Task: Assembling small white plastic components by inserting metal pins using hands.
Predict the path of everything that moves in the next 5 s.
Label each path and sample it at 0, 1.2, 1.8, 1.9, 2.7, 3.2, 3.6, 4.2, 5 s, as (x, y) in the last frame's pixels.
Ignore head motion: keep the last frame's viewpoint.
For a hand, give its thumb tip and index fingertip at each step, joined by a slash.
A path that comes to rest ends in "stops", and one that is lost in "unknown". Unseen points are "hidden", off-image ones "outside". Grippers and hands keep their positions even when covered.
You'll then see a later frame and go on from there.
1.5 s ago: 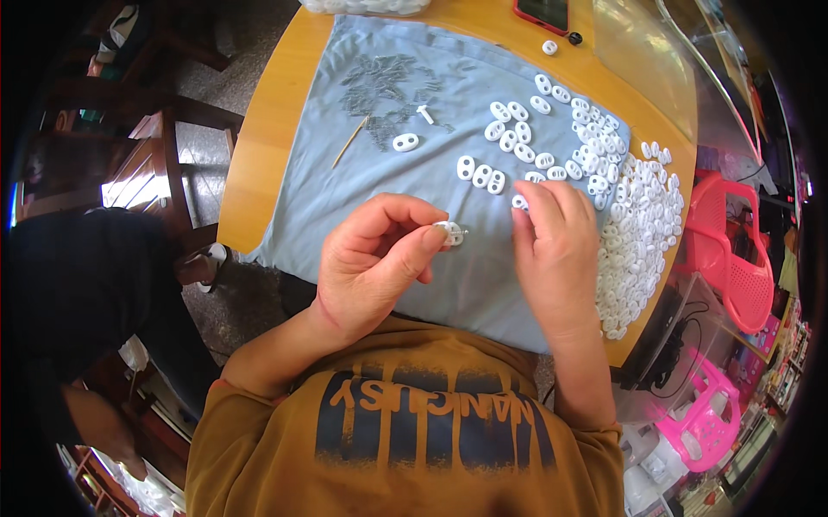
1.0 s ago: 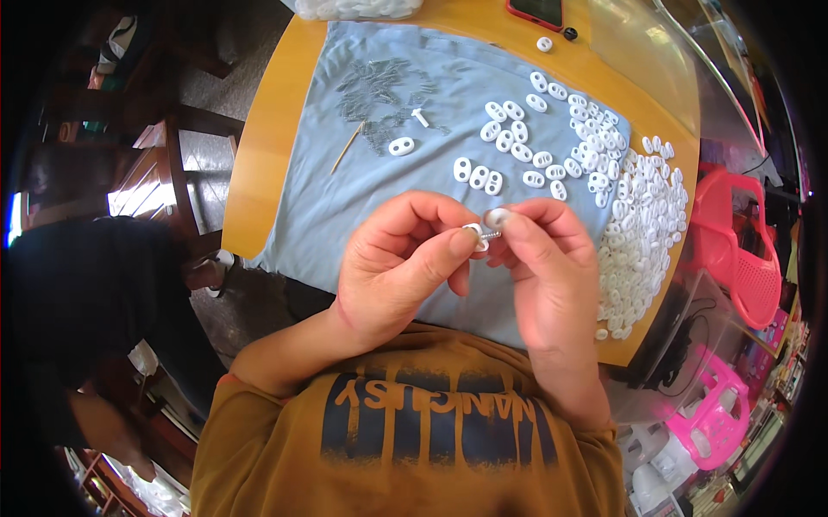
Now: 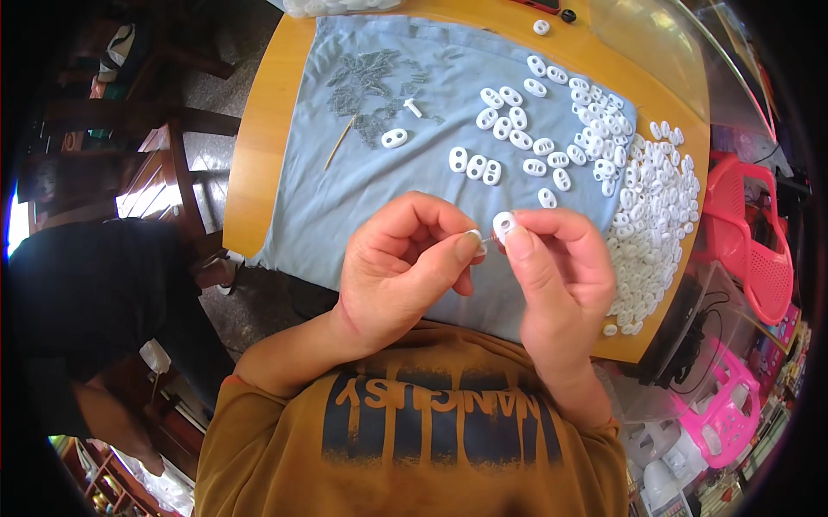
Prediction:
white cord-lock plunger with spring: (477, 242) (494, 269) (473, 259) (474, 252) hidden hidden hidden hidden hidden
white oval two-hole shell: (506, 227) (500, 257) (477, 256) (476, 250) hidden hidden hidden hidden hidden
left hand: (468, 243)/(466, 232) (471, 283)/(485, 231) (460, 275)/(468, 235) (460, 273)/(469, 232) (410, 83)/(419, 59) (489, 216)/(522, 195) (564, 193)/(589, 180) (583, 171)/(593, 159) (458, 267)/(453, 262)
right hand: (516, 239)/(518, 217) (485, 284)/(500, 232) (478, 270)/(481, 237) (476, 271)/(480, 235) (415, 332)/(425, 324) (411, 344)/(425, 334) (403, 340)/(425, 330) (402, 336)/(417, 327) (476, 266)/(478, 249)

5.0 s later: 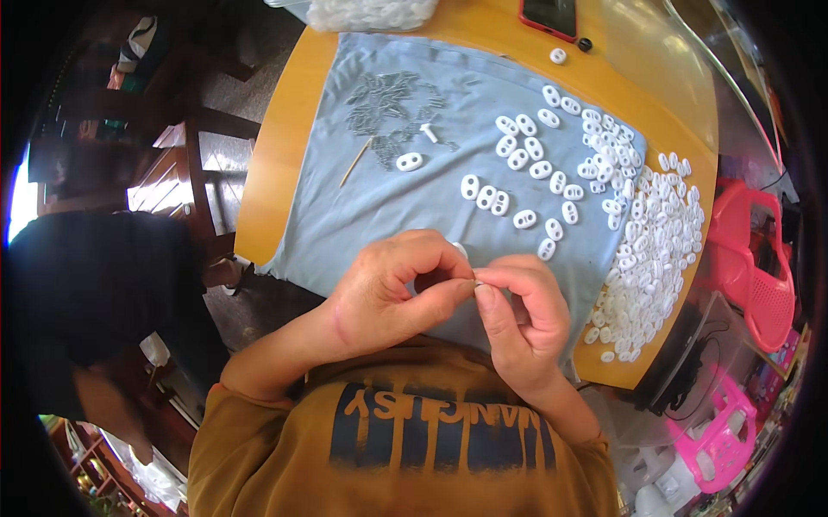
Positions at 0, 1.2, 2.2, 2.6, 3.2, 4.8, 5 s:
white cord-lock plunger: (476, 280) (415, 247) hidden hidden (423, 267) (459, 280) (456, 278)
small metal spring: hidden hidden hidden hidden (475, 85) (468, 290) (468, 286)
left hand: (463, 291)/(459, 286) (407, 254)/(409, 241) unknown
right hand: (481, 290)/(483, 275) (491, 221)/(502, 217) (478, 151)/(475, 150) (477, 144)/(475, 143) (493, 87)/(496, 80) (479, 291)/(485, 263) (479, 289)/(484, 263)

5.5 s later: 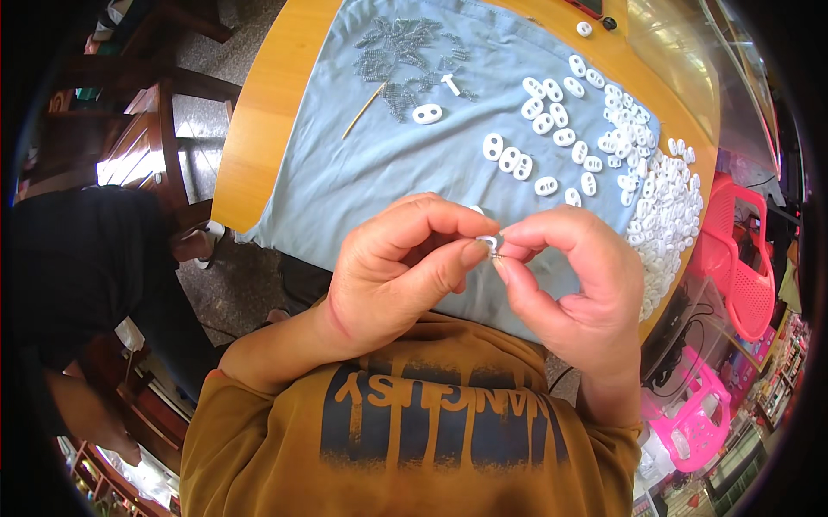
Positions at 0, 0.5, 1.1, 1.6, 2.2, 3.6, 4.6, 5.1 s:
white cord-lock plunger: (488, 246) (484, 244) (487, 247) (494, 257) (490, 257) (464, 233) (472, 223) (512, 237)
small metal spring: (495, 256) (495, 253) (491, 252) (498, 261) (499, 259) (479, 237) (489, 229) (528, 239)
white oval two-hole shell: (546, 186) (546, 186) (546, 186) (546, 186) (546, 186) (546, 186) (551, 203) (557, 226)
left hand: (478, 255)/(490, 230) (475, 257)/(488, 230) (472, 256)/(483, 234) (480, 266)/(492, 250) (474, 263)/(490, 242) (452, 240)/(461, 216) (456, 226)/(468, 205) (492, 243)/(514, 219)
right hand: (507, 260)/(514, 238) (509, 254)/(517, 236) (507, 253)/(510, 244) (505, 266)/(518, 258) (507, 262)/(523, 251) (535, 233)/(543, 219) (539, 217)/(548, 196) (574, 226)/(550, 199)

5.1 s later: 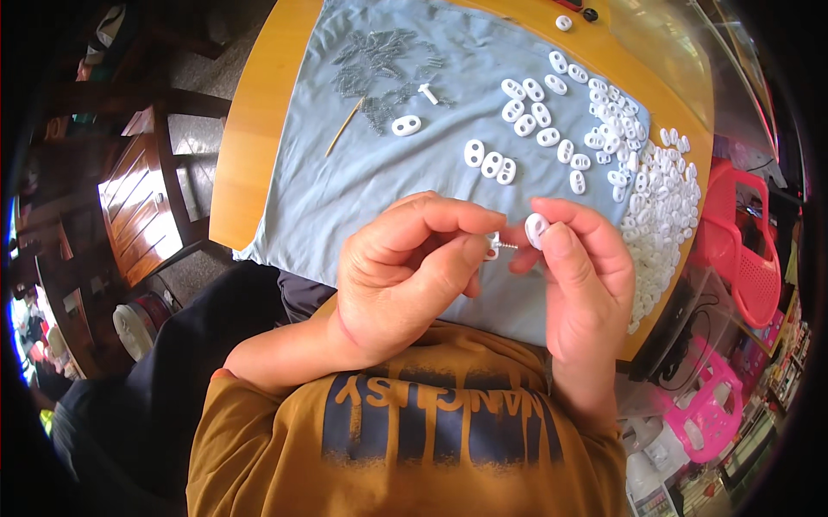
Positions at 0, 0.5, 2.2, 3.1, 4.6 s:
white cord-lock plunger: (493, 244) (498, 237) (502, 250) (508, 255) (461, 147)
white oval two-hole shell: (537, 231) (528, 231) (514, 235) (515, 243) (462, 142)
left hand: (473, 251)/(493, 226) (481, 246)/(493, 221) (479, 269)/(495, 202) (490, 270)/(504, 216) (427, 132)/(444, 129)
right hand: (556, 230)/(531, 203) (536, 238)/(531, 205) (509, 261)/(517, 195) (504, 266)/(514, 203) (477, 276)/(493, 223)

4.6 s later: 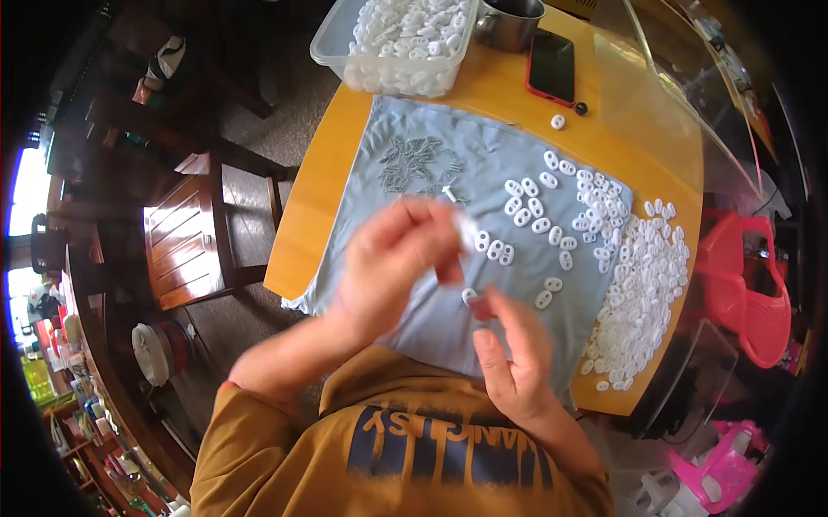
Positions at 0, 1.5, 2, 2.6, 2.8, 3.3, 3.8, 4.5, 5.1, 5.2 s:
white cord-lock plunger: hidden hidden hidden (469, 293) (428, 290) hidden hidden hidden hidden hidden
left hand: (441, 223)/(454, 220) (571, 242)/(588, 229) (583, 237)/(582, 228) (459, 297)/(471, 279) (426, 305)/(429, 288) (431, 307)/(436, 294) (433, 308)/(437, 294) (448, 288)/(454, 259) (454, 289)/(446, 282) (453, 285)/(447, 284)
right hand: (477, 331)/(490, 290) (444, 361)/(443, 348) (450, 363)/(443, 350) (483, 353)/(479, 339) (494, 249)/(496, 243) (480, 202)/(481, 201) (475, 196)/(476, 198) (471, 276)/(472, 270) stops

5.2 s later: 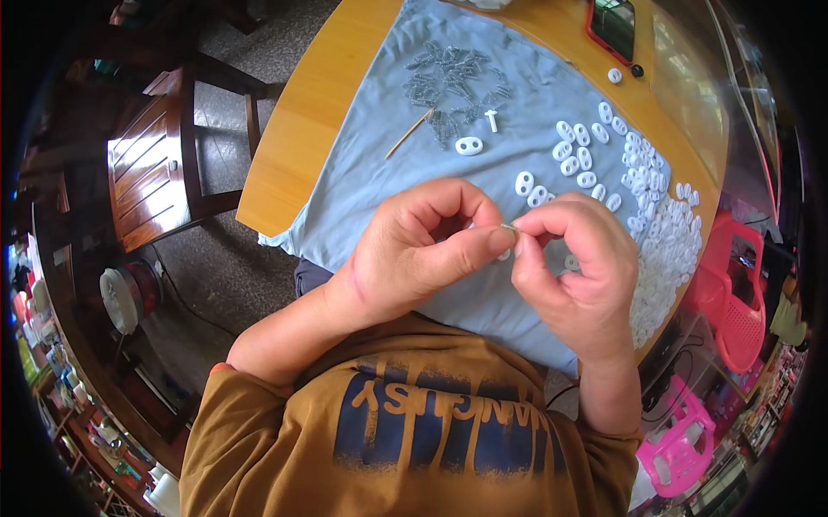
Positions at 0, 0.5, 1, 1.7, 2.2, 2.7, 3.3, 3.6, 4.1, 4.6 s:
white cord-lock plunger: hidden hidden hidden hidden (511, 268) (521, 289) (520, 370) (519, 359) (522, 343) (525, 348)
small metal spring: (514, 230) (521, 271) (501, 307) hidden hidden hidden (531, 367) (530, 361) (529, 346) (530, 348)
left hand: (505, 241)/(494, 238) (469, 192)/(471, 183) (486, 317)/(492, 304) (496, 308)/(509, 290) (506, 281)/(510, 255) (519, 305)/(523, 284) (507, 377)/(521, 353) (508, 367)/(519, 345) (506, 350)/(521, 331) (509, 353)/(526, 342)
right hand: (527, 236)/(537, 232) (531, 279)/(540, 276) (505, 316)/(506, 310) (520, 295)/(507, 295) (543, 268)/(536, 283) (559, 299)/(547, 300) (543, 374)/(536, 363) (542, 367)/(535, 356) (530, 351)/(532, 343) (532, 352)/(531, 350)

